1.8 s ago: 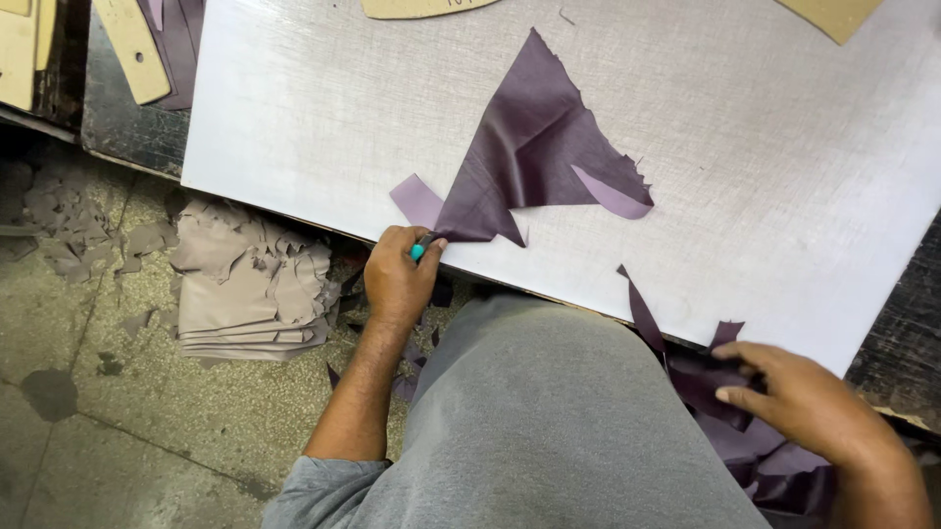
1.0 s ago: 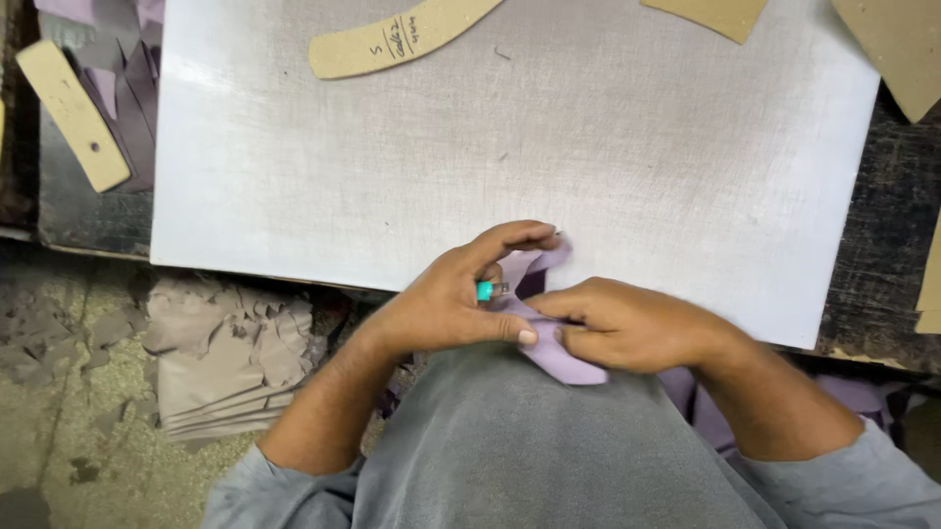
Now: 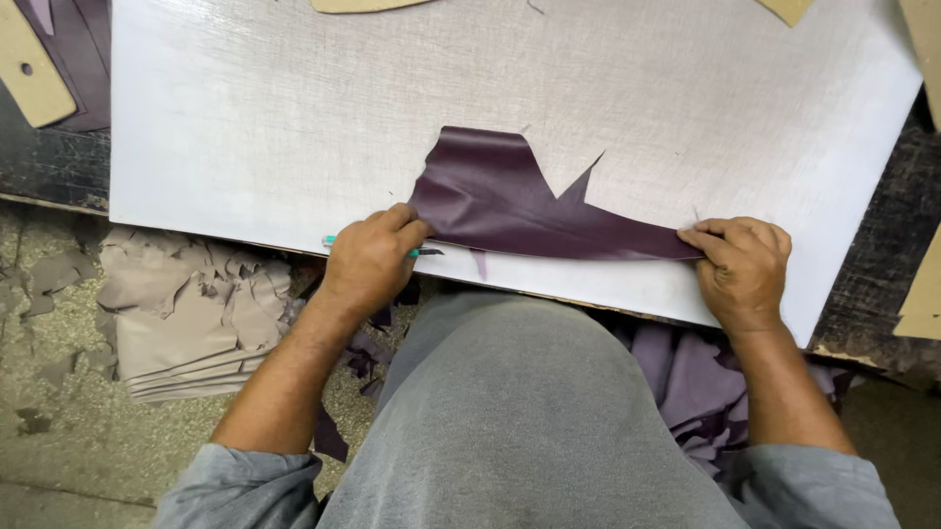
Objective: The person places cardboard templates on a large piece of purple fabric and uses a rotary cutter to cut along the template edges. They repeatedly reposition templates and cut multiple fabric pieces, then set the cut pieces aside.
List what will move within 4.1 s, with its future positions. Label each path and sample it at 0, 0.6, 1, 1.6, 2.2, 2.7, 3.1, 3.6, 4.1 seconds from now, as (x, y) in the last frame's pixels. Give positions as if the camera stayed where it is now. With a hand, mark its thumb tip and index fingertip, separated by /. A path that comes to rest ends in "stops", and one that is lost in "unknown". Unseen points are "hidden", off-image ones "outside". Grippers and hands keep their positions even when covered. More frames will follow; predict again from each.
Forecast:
irregular purple fabric piece: (522, 210) outside (566, 177) (561, 166) stops
teal-handled cutter: (375, 247) outside (390, 210) (29, 79) (27, 89) (3, 90) outside (216, 251) (478, 239)
short cardboard template with hole: (21, 56) (21, 56) (21, 56) (21, 56) (7, 21) (19, 20) outside (256, 127) (558, 207)
left hand: (416, 241)/(427, 229) outside (436, 210)/(444, 198) (58, 37)/(4, 26) (66, 65)/outside (74, 73)/outside (15, 58)/outside (273, 209)/(171, 161) (481, 246)/(504, 180)
right hand: (710, 244)/(689, 238) (895, 36)/(901, 9) (765, 237)/(727, 215) (461, 266)/(485, 187) (569, 257)/(623, 207) (532, 275)/(557, 218) (494, 286)/(503, 208) (614, 267)/(647, 204) (610, 271)/(614, 228)

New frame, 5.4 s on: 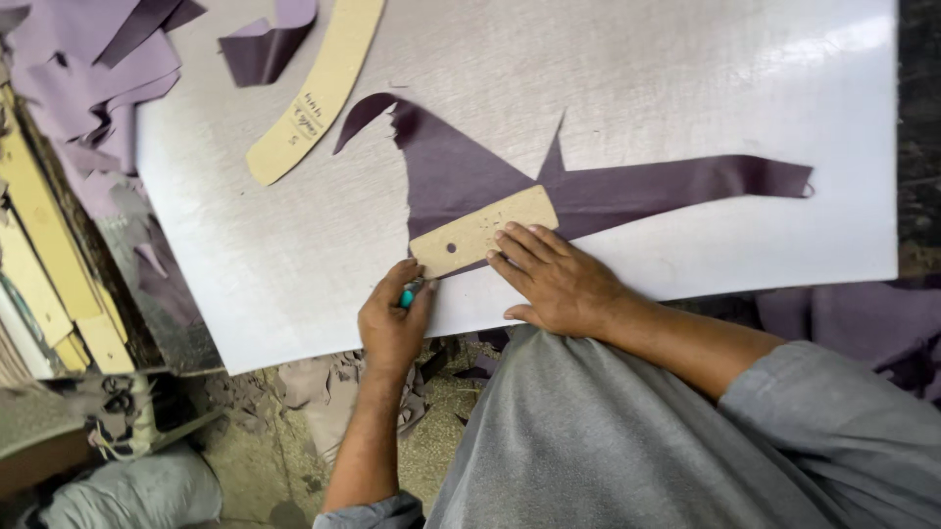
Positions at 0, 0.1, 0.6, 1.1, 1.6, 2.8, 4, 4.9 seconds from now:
irregular purple fabric piece: (482, 182) (482, 182) (482, 182) (482, 182) (482, 182) (482, 182) (482, 182) (455, 158)
teal-handled cutter: (407, 295) (401, 275) (454, 166) (480, 102) (471, 205) hidden (485, 271) (412, 278)
left hand: (430, 285)/(417, 267) (421, 267)/(409, 246) (527, 215)/(537, 204) (508, 178)/(534, 177) (523, 198)/(527, 183) (427, 263)/(414, 244) (537, 256)/(550, 224) (427, 286)/(413, 255)
right hand: (507, 320)/(493, 253) (505, 320)/(491, 252) (505, 323)/(494, 256) (504, 325)/(494, 260) (506, 322)/(497, 265) (488, 266)/(439, 254) (485, 223)/(477, 214) (489, 187)/(501, 136)

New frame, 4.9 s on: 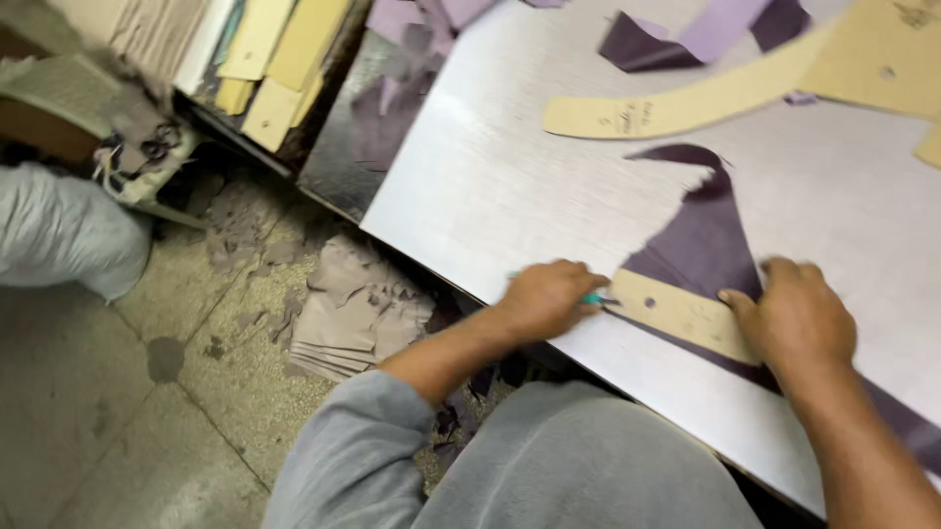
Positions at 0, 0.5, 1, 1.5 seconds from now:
irregular purple fabric piece: (713, 250) (790, 307) (768, 350) (776, 381)
teal-handled cutter: (588, 298) (662, 280) (574, 223) (352, 125)
short cardboard template with hole: (688, 316) (704, 310) (639, 210) (384, 112)
small purple fabric cutout: hidden hidden (636, 237) (403, 103)
left hand: (597, 315)/(605, 284) (653, 312)/(658, 281) (584, 232)/(588, 220) (383, 123)/(352, 105)
right hand: (722, 293)/(764, 267) (826, 340)/(831, 346) (805, 364)/(818, 357) (823, 423)/(830, 414)

